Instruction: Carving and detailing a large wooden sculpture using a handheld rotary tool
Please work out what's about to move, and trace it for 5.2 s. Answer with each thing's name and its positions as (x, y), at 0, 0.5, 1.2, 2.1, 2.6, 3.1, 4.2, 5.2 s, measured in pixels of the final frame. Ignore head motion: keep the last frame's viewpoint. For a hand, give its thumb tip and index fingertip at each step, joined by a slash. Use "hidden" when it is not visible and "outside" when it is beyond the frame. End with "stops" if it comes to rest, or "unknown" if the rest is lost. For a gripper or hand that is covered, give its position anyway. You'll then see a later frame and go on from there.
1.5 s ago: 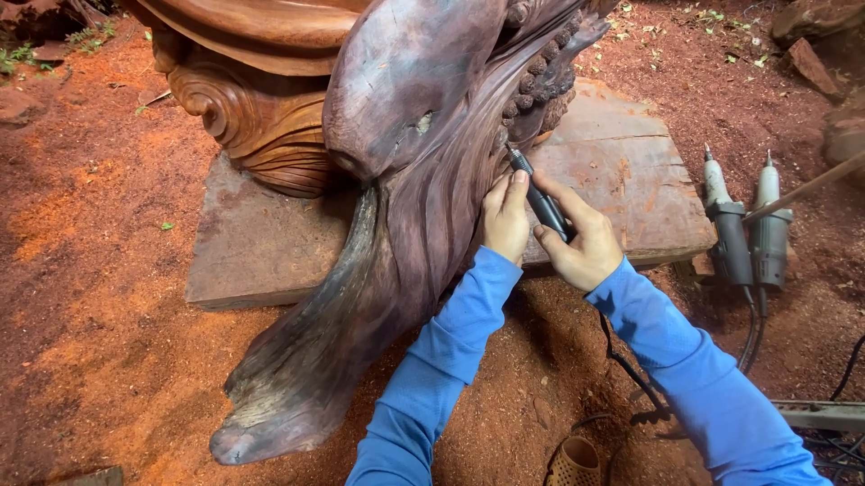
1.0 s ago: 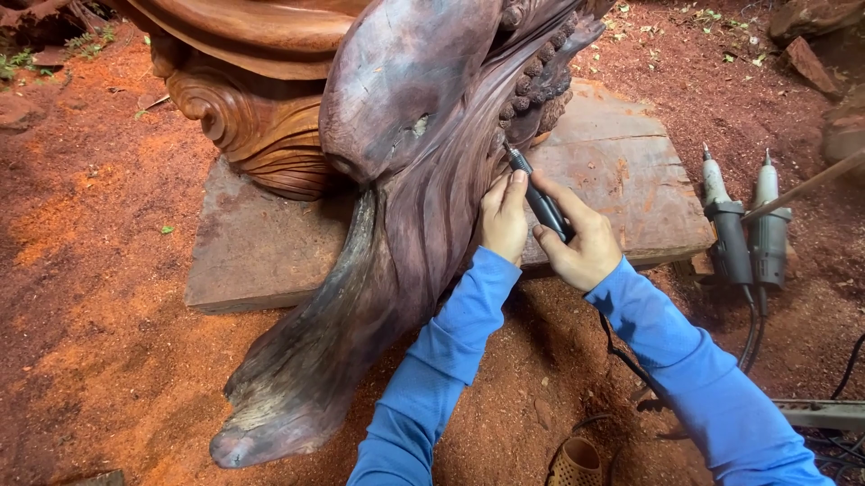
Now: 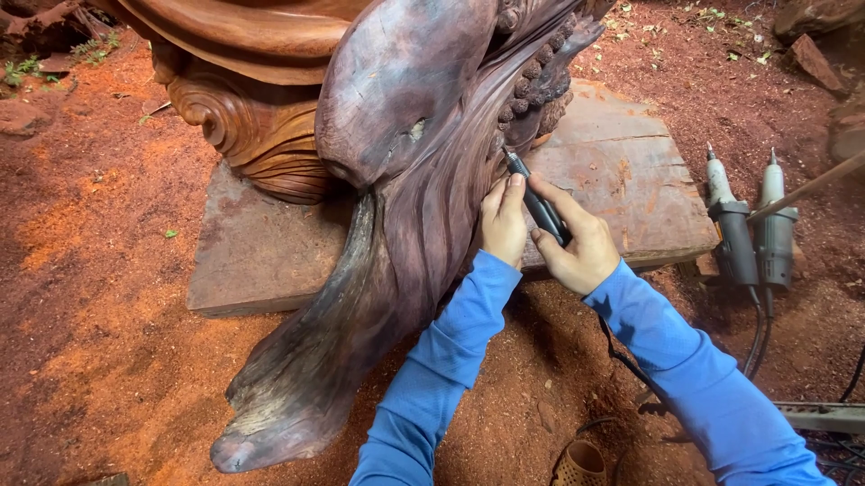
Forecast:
black corded rotary carving tool: (535, 201) (535, 202) (538, 202) (545, 204) (551, 199) (561, 189) (575, 180) (572, 171)
left hand: (520, 175)/(533, 177) (521, 174)/(532, 171) (526, 173)/(540, 172) (534, 177)/(541, 180) (540, 172)/(547, 174) (539, 162)/(550, 157) (556, 163)/(559, 154) (554, 158)/(558, 151)
right hand: (531, 233)/(524, 176) (530, 234)/(523, 173) (533, 234)/(530, 173) (551, 238)/(543, 181) (553, 233)/(545, 179) (566, 219)/(556, 167) (580, 201)/(572, 160) (577, 196)/(566, 158)

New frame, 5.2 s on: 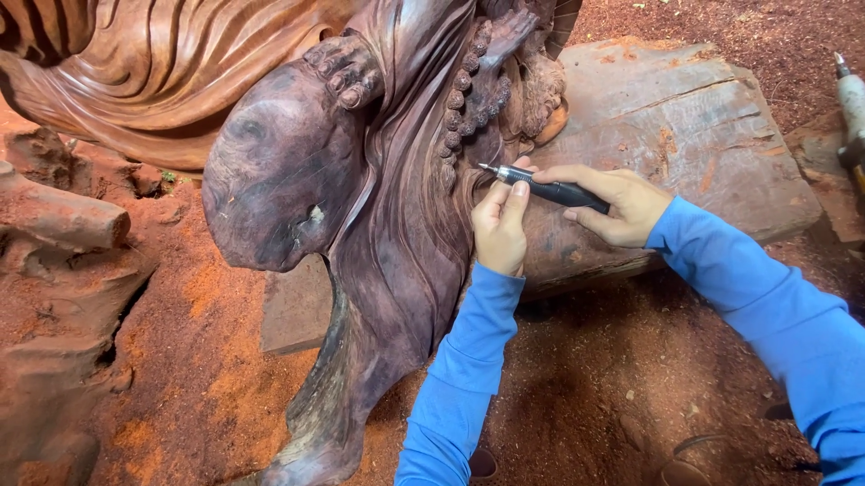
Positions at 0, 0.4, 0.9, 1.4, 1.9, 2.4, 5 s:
black corded rotary carving tool: (553, 189) (559, 188) (562, 172) (590, 209) (595, 228) (569, 248) hidden
left hand: (525, 183)/(534, 170) (529, 182)/(538, 169) (531, 158)/(546, 166) (552, 250)/(552, 223) outside outside unknown
right hand: (569, 213)/(541, 178) (573, 210)/(545, 176) (574, 197)/(544, 159) (583, 246)/(593, 176) (582, 273)/(581, 219) (565, 293)/(581, 216) unknown

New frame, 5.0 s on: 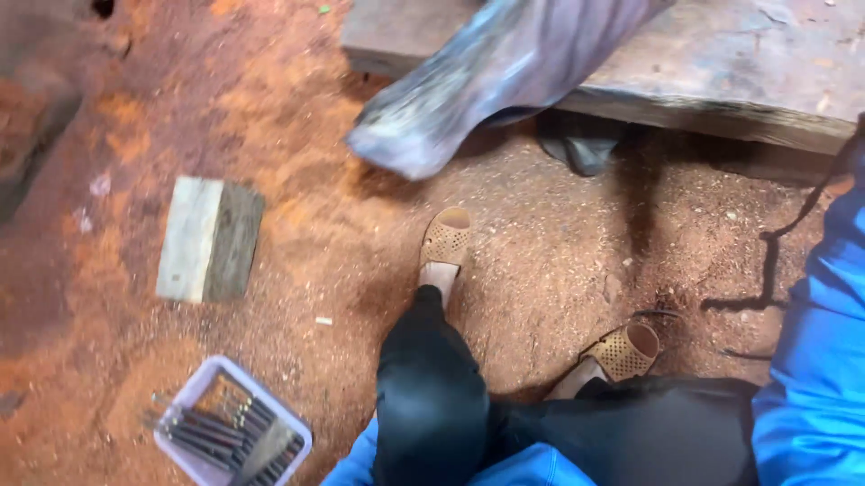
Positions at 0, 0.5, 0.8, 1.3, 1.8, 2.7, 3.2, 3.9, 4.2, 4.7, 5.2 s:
black corded rotary carving tool: hidden hidden outside outside outside outside outside (723, 108) (737, 92) (761, 89) (683, 157)

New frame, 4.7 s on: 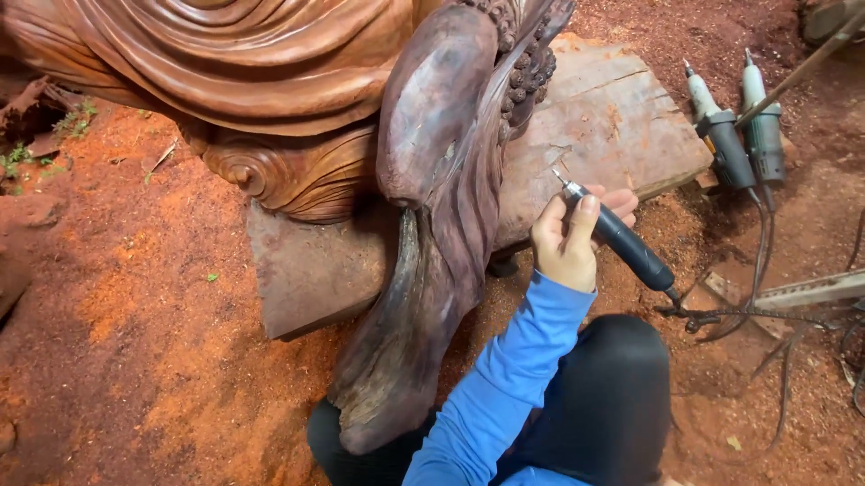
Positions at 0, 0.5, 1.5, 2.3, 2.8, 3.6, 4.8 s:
black corded rotary carving tool: (620, 239) (620, 328) (651, 211) (595, 145) (579, 148) (577, 146) (575, 155)
left hand: (588, 193)/(596, 183) (578, 273)/(596, 263) (599, 176)/(603, 170) (536, 118)/(536, 110) (521, 121)/(530, 114) (526, 120)/(526, 114) (527, 129)/(531, 119)

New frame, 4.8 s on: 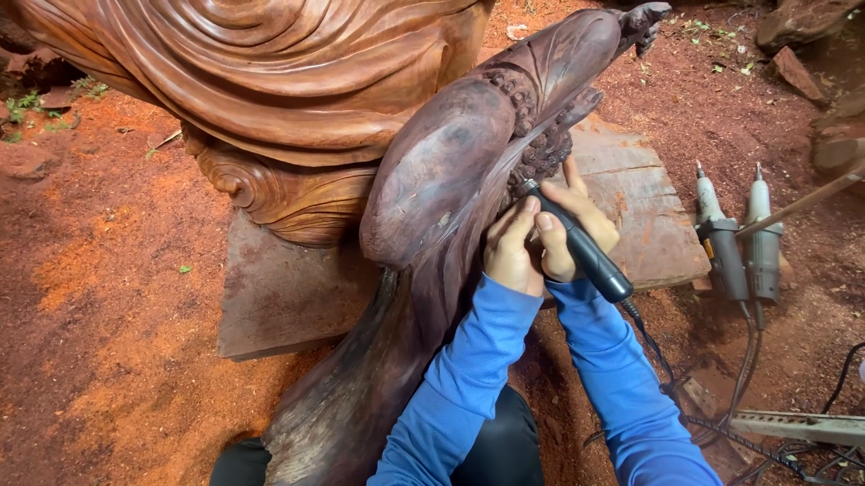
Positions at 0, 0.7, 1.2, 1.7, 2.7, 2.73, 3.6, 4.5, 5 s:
black corded rotary carving tool: (578, 242) (580, 242) (581, 245) (582, 246) (580, 257) (580, 257) (574, 272) (573, 281) (569, 284)
left hand: (536, 203)/(542, 193) (527, 205)/(530, 195) (526, 215)/(525, 203) (531, 216)/(532, 207) (522, 235)/(528, 225) (522, 235)/(528, 226) (518, 261)/(524, 248) (516, 266)/(526, 257) (515, 272)/(523, 262)
right hand: (544, 216)/(544, 189) (541, 216)/(536, 195) (545, 222)/(533, 203) (545, 225)/(532, 204) (536, 239)/(525, 219) (535, 239)/(524, 219) (525, 258)/(514, 251) (523, 272)/(512, 255) (518, 276)/(509, 261)

